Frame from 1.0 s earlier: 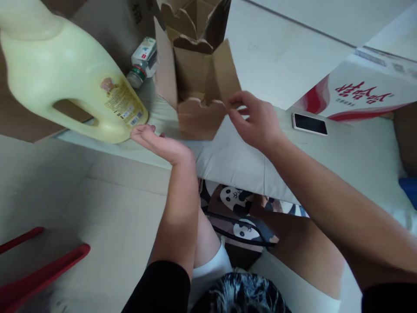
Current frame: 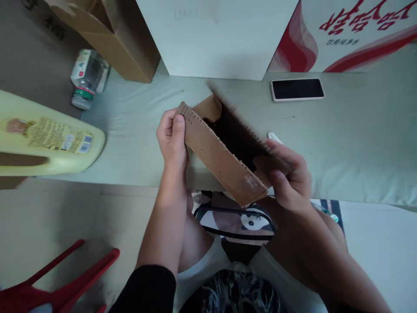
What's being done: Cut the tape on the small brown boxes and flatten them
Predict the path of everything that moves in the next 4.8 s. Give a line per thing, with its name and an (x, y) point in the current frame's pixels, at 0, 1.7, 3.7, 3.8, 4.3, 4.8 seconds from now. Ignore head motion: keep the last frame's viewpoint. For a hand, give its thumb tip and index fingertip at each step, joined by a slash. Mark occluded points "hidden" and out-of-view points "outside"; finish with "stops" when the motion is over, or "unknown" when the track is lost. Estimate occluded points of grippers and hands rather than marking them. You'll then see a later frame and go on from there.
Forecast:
small brown cardboard box: (229, 150) (223, 135) (253, 111) (261, 116) (242, 136) (240, 136)
left hand: (177, 113)/(187, 117) (168, 109)/(179, 111) (198, 118)/(215, 141) (205, 122)/(215, 149) (201, 118)/(198, 115) (216, 125)/(211, 108)

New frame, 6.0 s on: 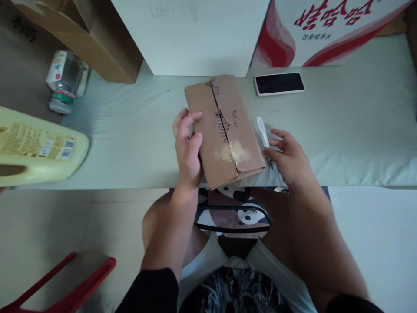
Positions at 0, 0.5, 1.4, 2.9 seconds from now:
small brown cardboard box: (223, 131) (242, 127) stops
white utility knife: (264, 136) (349, 142) (333, 180) (331, 184)
left hand: (200, 139)/(199, 117) (248, 188)/(243, 157) (252, 184)/(253, 159) (261, 185)/(253, 159)
right hand: (264, 147)/(271, 131) (330, 131)/(331, 136) (289, 161)/(288, 158) (291, 166)/(282, 169)

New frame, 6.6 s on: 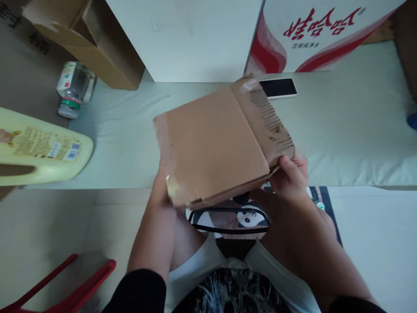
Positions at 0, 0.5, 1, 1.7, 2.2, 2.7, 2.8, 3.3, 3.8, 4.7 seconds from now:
small brown cardboard box: (222, 143) (216, 142) (240, 170) (233, 101) outside (370, 46) stops
white utility knife: hidden hidden hidden hidden (257, 157) (257, 157) (257, 157) (257, 157) (248, 157) (109, 67)
right hand: (282, 156)/(270, 156) (291, 169)/(270, 169) (286, 156)/(280, 153) (295, 152)/(289, 156) outside unknown

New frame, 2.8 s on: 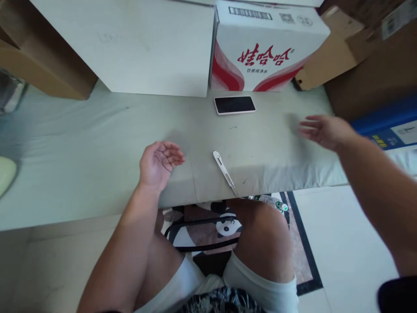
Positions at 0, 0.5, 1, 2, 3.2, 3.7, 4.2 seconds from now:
small brown cardboard box: (44, 52) (44, 52) (44, 52) (44, 52) (19, 94) (174, 144) (177, 158)
white utility knife: (225, 171) (225, 171) (216, 172) (38, 79) (47, 109) (207, 167) (228, 174)
left hand: (161, 139)/(175, 148) (134, 141)/(149, 157) (78, 156)/(92, 170) (32, 161)/(36, 168) (4, 180)/(6, 186) (18, 161)/(37, 158) unknown
right hand: (312, 119)/(306, 120) (269, 152)/(264, 150) (211, 171)/(210, 169) (68, 94)/(50, 91) (61, 127)/(46, 104) (183, 164)/(203, 151) (203, 186)/(226, 144)

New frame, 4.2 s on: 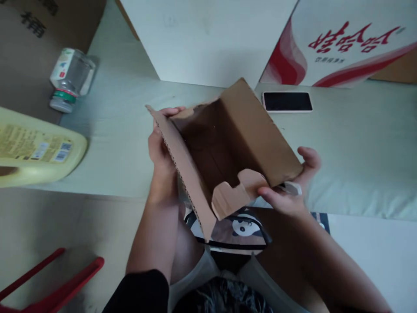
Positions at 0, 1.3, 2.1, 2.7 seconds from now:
white utility knife: (291, 188) (274, 184) stops
right hand: (254, 193)/(294, 152) (260, 200)/(247, 165) (258, 193)/(244, 173) (258, 193)/(243, 171)

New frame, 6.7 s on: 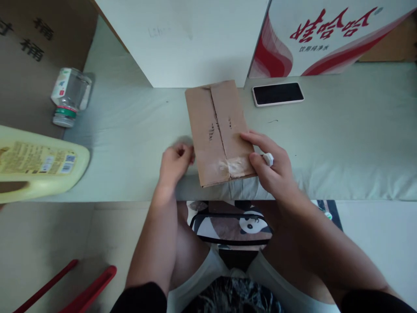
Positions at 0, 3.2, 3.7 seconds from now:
small brown cardboard box: (218, 133) (209, 145) (210, 144)
white utility knife: (267, 159) (284, 218) (280, 216)
right hand: (249, 155)/(237, 139) (258, 212)/(259, 221) (254, 205)/(258, 221)

